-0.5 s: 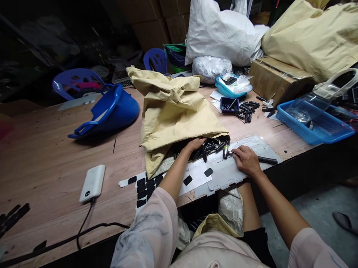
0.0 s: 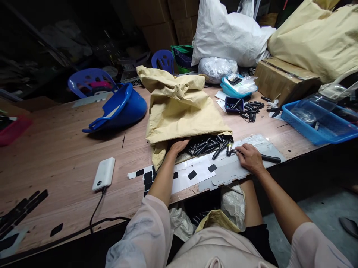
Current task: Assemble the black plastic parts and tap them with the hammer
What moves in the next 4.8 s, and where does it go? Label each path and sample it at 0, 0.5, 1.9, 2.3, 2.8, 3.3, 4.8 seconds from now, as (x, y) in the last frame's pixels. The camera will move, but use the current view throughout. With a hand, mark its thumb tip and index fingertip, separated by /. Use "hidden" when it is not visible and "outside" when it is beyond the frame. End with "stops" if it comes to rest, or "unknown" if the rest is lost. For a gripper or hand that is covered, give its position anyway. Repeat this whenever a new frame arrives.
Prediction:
small hammer with black handle: (253, 155) (252, 155) (254, 154) (253, 154) (253, 154) (258, 157) (262, 164)
black plastic pen-shaped part: hidden hidden (174, 158) (180, 158) (193, 169) (201, 171) (202, 169)
left hand: (190, 137)/(185, 143) (191, 140)/(188, 148) (174, 157)/(174, 153) (182, 160)/(180, 162) (190, 173)/(190, 171) (201, 174)/(201, 171) (201, 173)/(201, 170)
right hand: (237, 152)/(235, 150) (237, 152)/(235, 149) (237, 151)/(235, 149) (237, 151)/(235, 149) (238, 151)/(235, 148) (242, 151)/(239, 148) (247, 153)/(244, 147)

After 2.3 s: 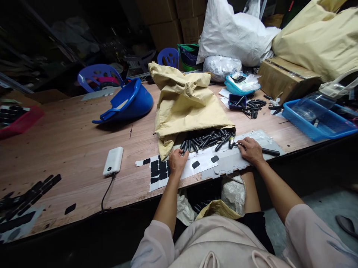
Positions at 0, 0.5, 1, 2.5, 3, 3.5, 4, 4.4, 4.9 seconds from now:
small hammer with black handle: (253, 148) (254, 148) (259, 150) (262, 157) (263, 156) (264, 156) (264, 156) (264, 156) (245, 158)
black plastic pen-shaped part: (184, 150) (196, 160) (204, 163) (205, 161) (207, 169) (204, 180) hidden hidden hidden
black plastic pen-shaped part: hidden hidden (183, 145) (183, 145) (183, 145) (183, 145) (180, 145) (205, 160) (205, 160)
left hand: (186, 152)/(184, 153) (194, 163)/(193, 162) (203, 165)/(203, 162) (204, 164)/(204, 162) (206, 172)/(206, 169) (207, 187)/(207, 180) (180, 147)/(180, 147) (203, 163)/(204, 159) (205, 162)/(205, 159)
right hand: (239, 145)/(236, 143) (239, 145)/(237, 142) (244, 145)/(241, 142) (248, 146)/(246, 141) (252, 146)/(250, 141) (251, 146)/(250, 141) (251, 146)/(250, 141) (251, 146)/(250, 141) (237, 151)/(233, 146)

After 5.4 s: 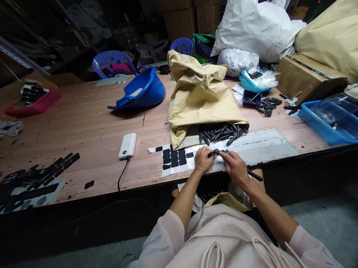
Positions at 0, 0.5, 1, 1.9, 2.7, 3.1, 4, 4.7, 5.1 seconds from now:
small hammer with black handle: (238, 165) (247, 159) (273, 151) (272, 151) (272, 152) (273, 152) (242, 162) (275, 153) (274, 152)
black plastic pen-shaped part: hidden hidden hidden hidden (213, 150) (213, 152) (215, 152) (215, 153) (221, 173)
left hand: (215, 155)/(215, 152) (215, 156)/(216, 152) (215, 157)/(216, 154) (217, 164)/(219, 167) (212, 152)/(213, 150) (214, 154)/(214, 151) (215, 154)/(217, 151) (215, 155)/(215, 152) (220, 175)/(221, 172)
right hand: (225, 157)/(219, 152) (237, 151)/(232, 145) (262, 140)/(261, 136) (262, 140)/(261, 136) (262, 141)/(261, 137) (264, 139)/(262, 134) (228, 152)/(223, 146) (265, 140)/(264, 136) (264, 140)/(263, 136)

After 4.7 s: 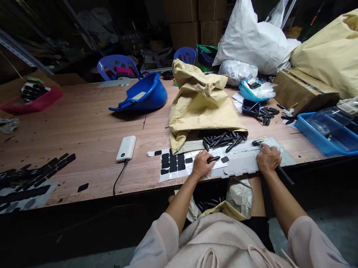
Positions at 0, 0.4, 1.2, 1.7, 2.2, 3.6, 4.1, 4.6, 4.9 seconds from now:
small hammer with black handle: (272, 161) (271, 160) (270, 159) (270, 160) (270, 160) (238, 174) (253, 165) (271, 163) (271, 163)
black plastic pen-shaped part: (213, 159) (219, 180) hidden hidden hidden hidden hidden hidden hidden
black plastic pen-shaped part: hidden hidden (206, 147) (211, 151) (209, 155) (212, 159) (214, 159) (214, 162) (213, 179)
left hand: (213, 161)/(213, 158) (218, 182)/(219, 179) (201, 149)/(206, 147) (208, 155)/(210, 153) (212, 158)/(213, 154) (214, 162)/(215, 158) (213, 162)/(214, 160) (216, 165)/(215, 162) (219, 187)/(218, 180)
right hand: (262, 147)/(262, 144) (261, 148)/(261, 144) (261, 148)/(260, 144) (261, 148)/(260, 144) (261, 148)/(260, 144) (226, 163)/(219, 158) (246, 153)/(241, 147) (262, 150)/(261, 146) (263, 150)/(261, 146)

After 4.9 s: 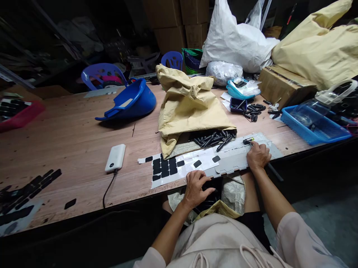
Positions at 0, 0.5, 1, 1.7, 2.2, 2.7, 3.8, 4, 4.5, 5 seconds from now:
small hammer with black handle: (262, 158) (262, 158) (262, 158) (227, 171) (227, 171) (264, 156) stops
black plastic pen-shaped part: hidden (206, 143) (205, 159) (204, 158) (204, 158) (205, 158) hidden hidden hidden hidden
black plastic pen-shaped part: hidden hidden hidden hidden hidden hidden hidden hidden (205, 143) (204, 152)
left hand: (213, 187)/(211, 181) (207, 146)/(206, 144) (203, 161)/(203, 158) (205, 161)/(205, 158) (205, 161)/(205, 158) (205, 162)/(204, 159) (214, 218)/(211, 226) (211, 223)/(212, 230) (204, 145)/(203, 143) (203, 154)/(202, 154)
right hand: (253, 146)/(251, 142) (253, 146)/(251, 143) (252, 146)/(252, 142) (214, 163)/(208, 157) (216, 161)/(211, 156) (254, 143)/(252, 140) stops

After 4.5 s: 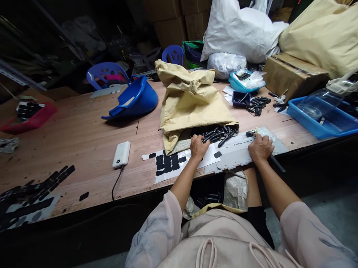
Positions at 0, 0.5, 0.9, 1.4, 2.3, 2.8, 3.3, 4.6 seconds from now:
small hammer with black handle: (265, 150) (265, 150) (266, 150) (229, 163) (237, 160) (262, 152) (260, 151) (255, 150)
black plastic pen-shaped part: (206, 138) (206, 148) (207, 153) (206, 154) (208, 153) (208, 152) (209, 176) hidden
left hand: (206, 140)/(205, 139) (205, 150)/(204, 150) (206, 156)/(206, 154) (207, 156)/(206, 154) (207, 156)/(206, 154) (207, 156)/(206, 153) (213, 185)/(212, 178) (205, 157)/(206, 154)
right hand: (255, 139)/(255, 134) (255, 139)/(255, 134) (257, 140)/(255, 134) (216, 154)/(211, 149) (226, 149)/(221, 142) (251, 140)/(250, 136) (251, 140)/(250, 136) (247, 140)/(245, 134)

